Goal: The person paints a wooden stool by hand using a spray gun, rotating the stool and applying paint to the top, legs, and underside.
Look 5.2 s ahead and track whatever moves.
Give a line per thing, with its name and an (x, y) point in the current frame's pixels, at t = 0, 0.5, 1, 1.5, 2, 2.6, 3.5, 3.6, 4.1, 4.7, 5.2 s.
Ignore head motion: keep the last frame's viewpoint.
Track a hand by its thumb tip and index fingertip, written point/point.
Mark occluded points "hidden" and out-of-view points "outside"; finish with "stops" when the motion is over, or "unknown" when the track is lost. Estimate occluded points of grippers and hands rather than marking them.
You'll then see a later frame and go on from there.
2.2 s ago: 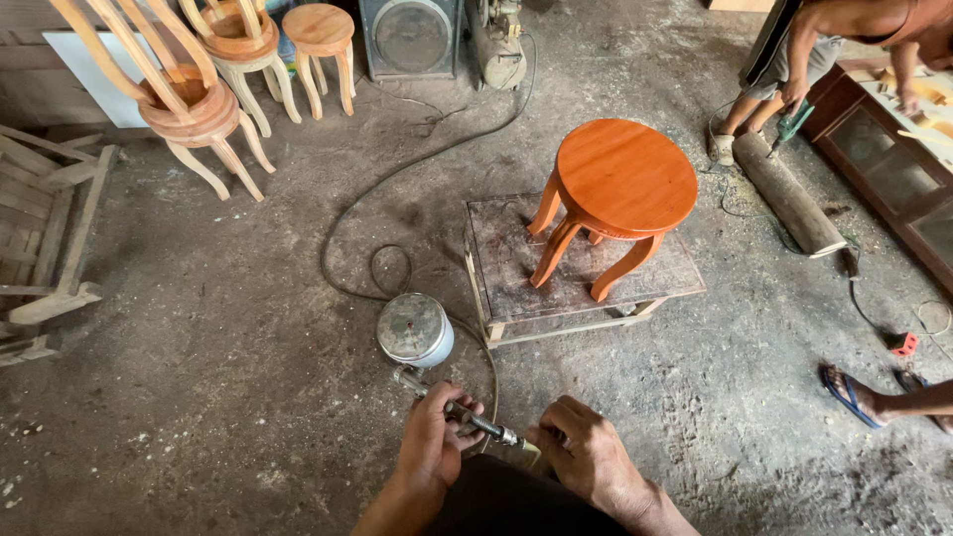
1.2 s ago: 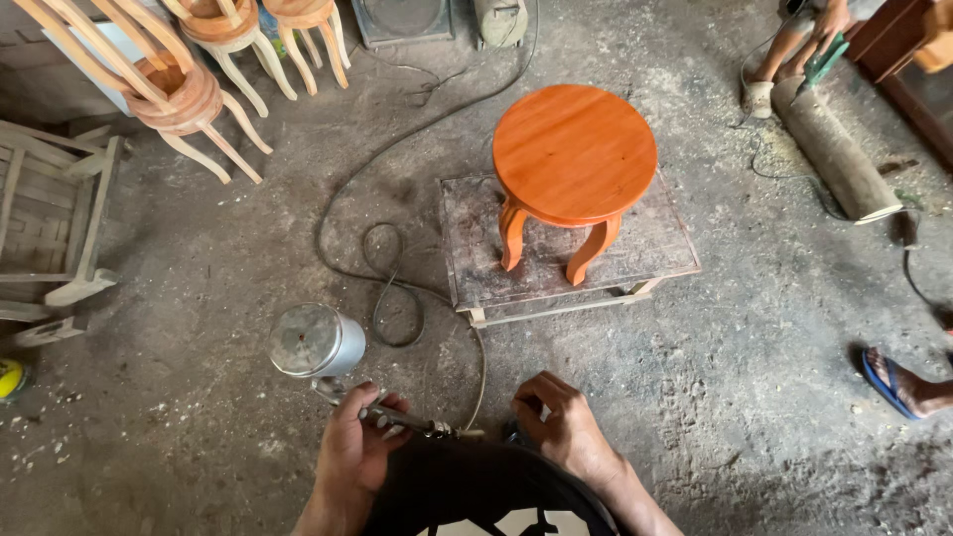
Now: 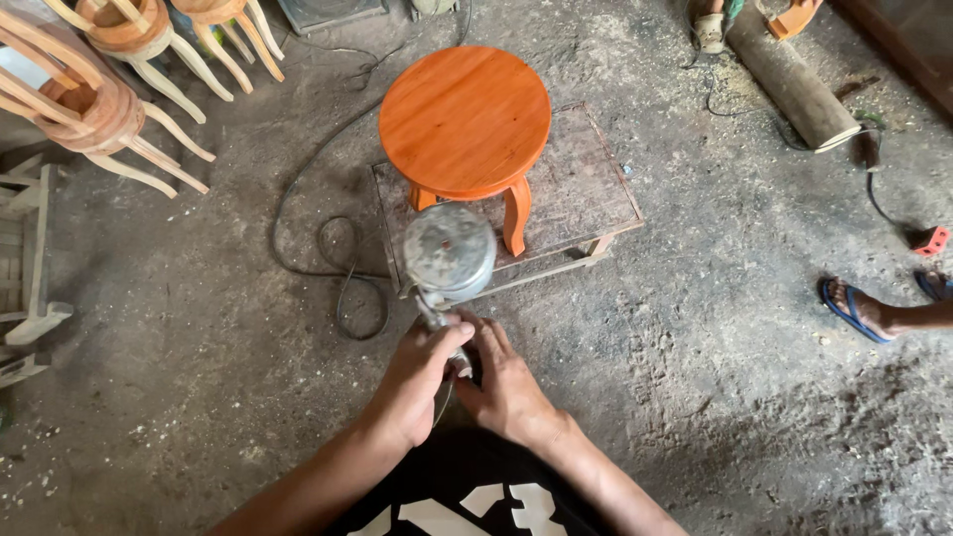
metal spray gun with paint cup: (445, 280) (405, 288) (270, 301) (296, 255) (215, 168) (262, 178) (677, 208) (740, 191) (589, 227) (528, 248) (532, 239)
long yellowish air hose: (444, 405) (377, 394) (317, 383) (264, 374) (229, 361) (255, 350) (542, 394) (525, 393) (473, 426) (518, 391) (523, 382)
left hand: (462, 333)/(463, 324) (422, 341)/(425, 327) (267, 345)/(290, 331) (233, 329)/(249, 304) (225, 314)/(244, 291) (278, 288)/(295, 292) (533, 400)/(527, 397) (517, 402)/(510, 397) (461, 431)/(454, 437) (522, 389)/(505, 394) (528, 378)/(512, 381)
right hand: (456, 386)/(461, 309) (419, 392)/(437, 318) (276, 390)/(270, 324) (283, 340)/(299, 300) (184, 261)/(190, 247) (213, 248)/(228, 239) (632, 289)/(602, 258) (705, 273)/(668, 242) (586, 266)/(582, 274) (531, 276)/(537, 282) (541, 273)/(544, 280)

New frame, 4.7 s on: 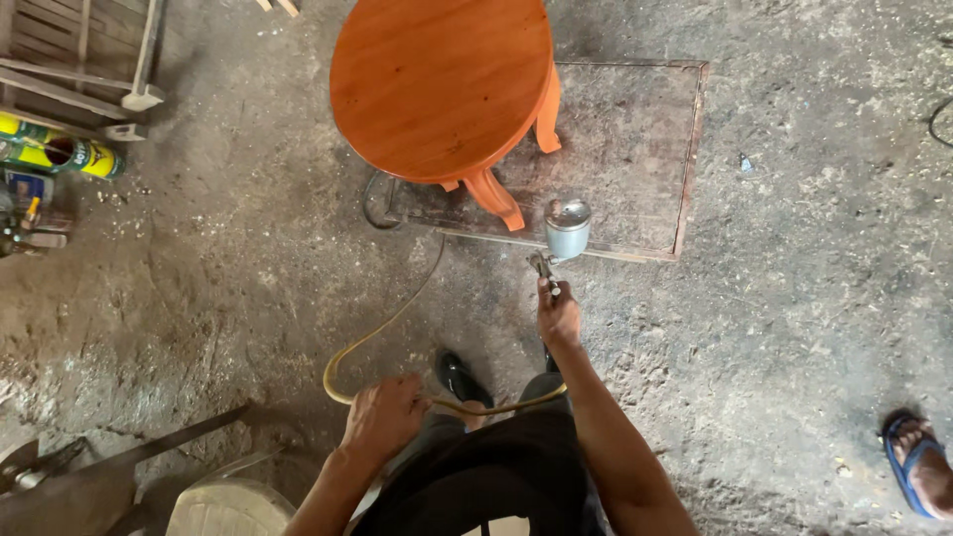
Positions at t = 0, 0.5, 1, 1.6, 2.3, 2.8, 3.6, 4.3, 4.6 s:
metal spray gun with paint cup: (560, 247) (563, 242) (567, 243) (553, 232) (592, 185) (591, 177) (607, 162) (653, 227) (607, 239)
long yellowish air hose: (424, 399) (433, 394) (434, 387) (440, 376) (449, 375) (445, 367) (444, 364) (443, 366) (435, 373)
left hand: (428, 401)/(413, 393) (437, 395)/(425, 387) (439, 387)/(426, 380) (445, 379)/(433, 373) (448, 376)/(441, 374) (443, 371)/(435, 367) (441, 370)/(434, 364) (443, 372)/(441, 355) (433, 377)/(432, 357)
right hand: (541, 280)/(551, 286) (547, 285)/(554, 292) (552, 295)/(555, 298) (540, 285)/(546, 284) (566, 228)/(579, 233) (564, 231)/(573, 233) (574, 228)/(578, 225) (623, 317)/(614, 300) (588, 319)/(585, 316)

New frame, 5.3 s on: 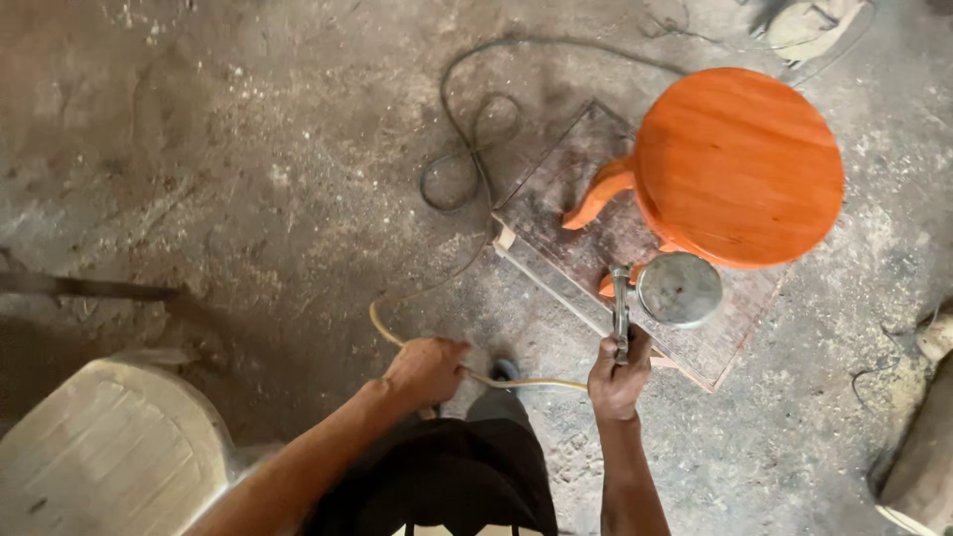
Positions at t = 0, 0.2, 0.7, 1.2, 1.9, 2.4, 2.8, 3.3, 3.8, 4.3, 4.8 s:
metal spray gun with paint cup: (655, 298) (612, 286) (611, 265) (642, 279) (603, 267) (595, 275) (610, 231) (555, 35) outside outside outside
long yellowish air hose: (465, 371) (472, 378) (478, 366) (474, 358) (475, 367) (457, 383) (341, 324) (258, 185) (272, 11) outside outside
left hand: (459, 371)/(463, 356) (451, 378)/(465, 379) (472, 372)/(478, 363) (460, 358)/(467, 352) (464, 370)/(471, 363) (451, 382)/(452, 372) (447, 349)/(450, 321) (486, 221)/(488, 217) (456, 66)/(461, 65) outside outside
right hand: (608, 342)/(622, 329) (576, 324)/(600, 313) (580, 301)/(598, 301) (592, 310)/(608, 302) (568, 300)/(589, 294) (568, 313)/(570, 313) (589, 291)/(555, 272) (551, 135)/(479, 133) outside outside outside

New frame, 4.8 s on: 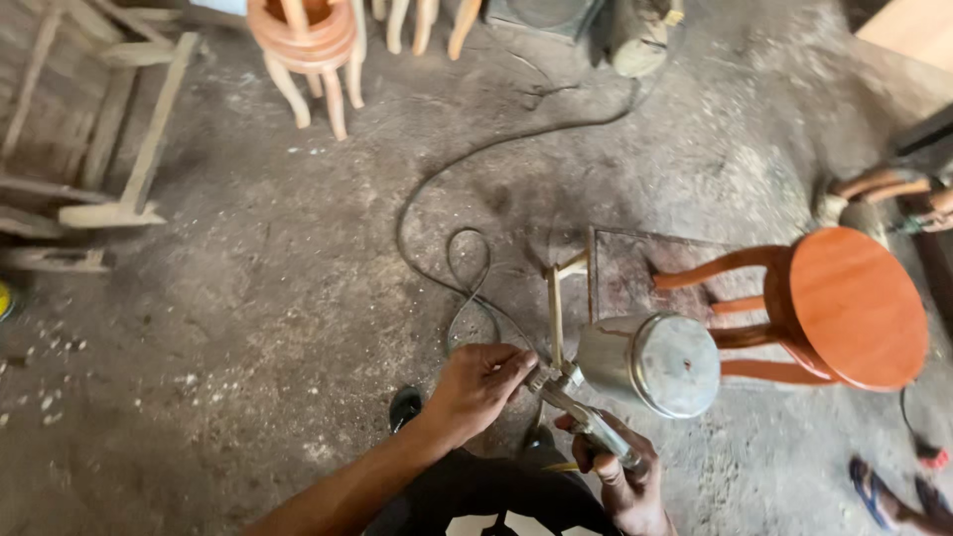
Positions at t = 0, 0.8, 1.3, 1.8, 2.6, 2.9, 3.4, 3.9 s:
metal spray gun with paint cup: (614, 381) (613, 361) (607, 309) (540, 269) (536, 302) (547, 314) (515, 332) (480, 357)
orange painted wooden stool: (834, 310) (834, 310) (834, 310) (834, 310) (834, 310) (834, 310) (775, 314) (809, 317)
long yellowish air hose: (536, 439) (551, 426) (559, 438) (394, 369) (542, 430) (603, 415) (638, 398) (605, 400)
left hand: (528, 359)/(530, 376) (528, 334)/(540, 353) (545, 387)/(554, 363) (508, 405)/(503, 405) (553, 345)/(549, 339) (574, 355)/(562, 341) (551, 368)/(537, 355) (517, 388)/(501, 375)
right hand: (603, 458)/(570, 419) (593, 432)/(578, 406) (582, 391)/(568, 384) (530, 370)/(495, 340) (560, 400)/(574, 354) (703, 378)/(679, 366) (778, 301)/(754, 279) (742, 276)/(715, 259)

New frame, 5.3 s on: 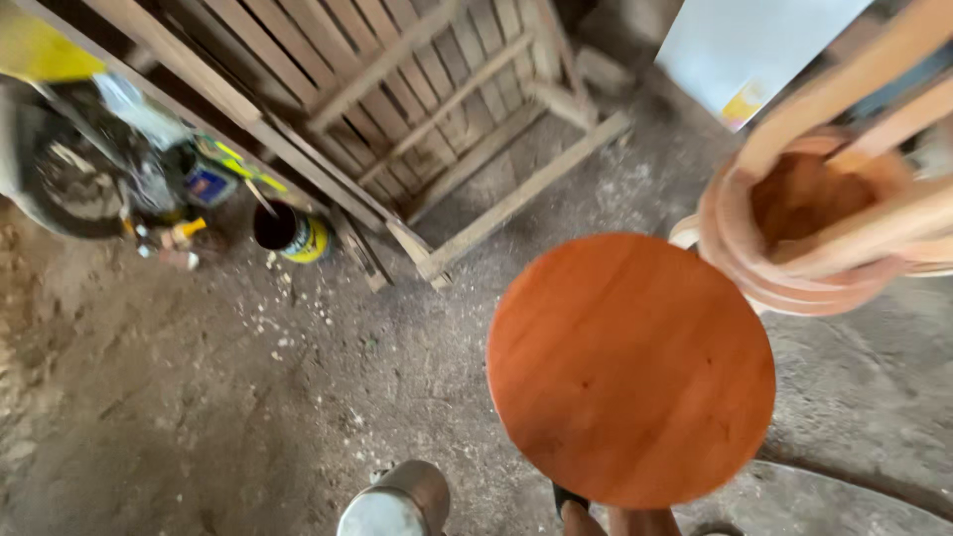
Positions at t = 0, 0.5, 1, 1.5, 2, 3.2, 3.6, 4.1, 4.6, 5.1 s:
metal spray gun with paint cup: (396, 506) (406, 428) (417, 337) (431, 228) (452, 172) (517, 131) (643, 132) (733, 105) (691, 160) (667, 237)
orange painted wooden stool: (630, 369) (568, 207) (504, 117) stops
unpainted wooden stool with carved rim: (841, 186) (841, 186) (841, 186) (841, 186) (841, 186) (841, 186) (841, 186) outside outside (723, 33)
long yellowish air hose: hidden hidden hidden (522, 361) (348, 240) (434, 122) (514, 113) (626, 85) (639, 107) (648, 152)
right hand: (621, 309)/(598, 307) (573, 237)/(555, 245) (520, 354)/(530, 346) (366, 270)/(390, 235) (371, 210)/(408, 189) (451, 112)/(479, 129) (569, 108)/(584, 124) (646, 75)/(671, 100) (645, 112)/(655, 145) (625, 174)/(626, 200)

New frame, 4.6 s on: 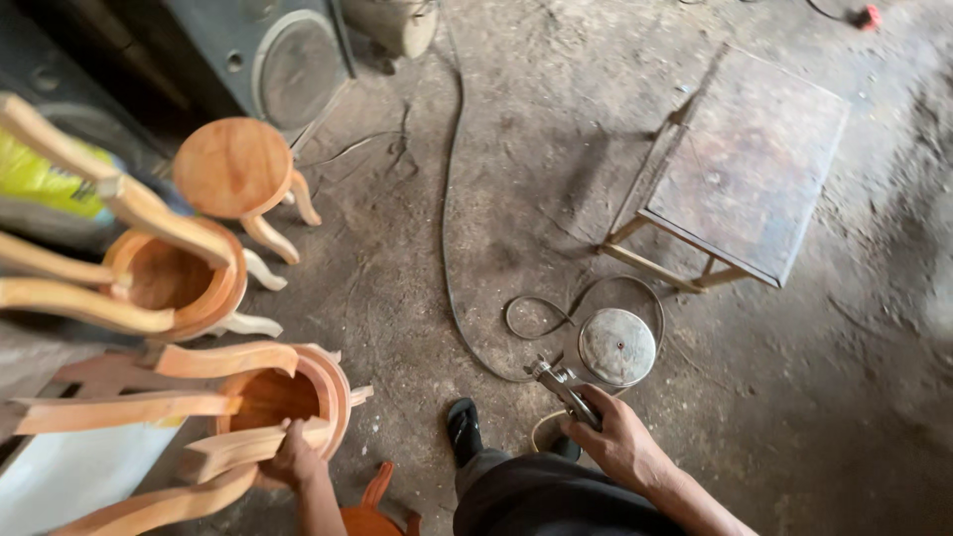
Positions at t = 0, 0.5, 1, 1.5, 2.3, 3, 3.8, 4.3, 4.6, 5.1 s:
metal spray gun with paint cup: (599, 365) (692, 370) outside outside outside outside outside outside outside outside
unpainted wooden stool with carved rim: (238, 409) (380, 356) (616, 360) (761, 296) (801, 137) (816, 138) (826, 160) stops
long yellowish air hose: (539, 426) (586, 402) (785, 394) (867, 398) (910, 251) outside outside outside outside outside
left hand: (292, 411)/(262, 413) (377, 418)/(373, 394) (685, 380)/(676, 380) (864, 237)/(860, 235) (868, 125)/(864, 115) (874, 146)/(871, 132) outside/(948, 252) outside outside outside
right hand: (566, 422)/(570, 397) (644, 422)/(643, 409) (872, 521)/(867, 495) outside outside outside outside outside outside outside

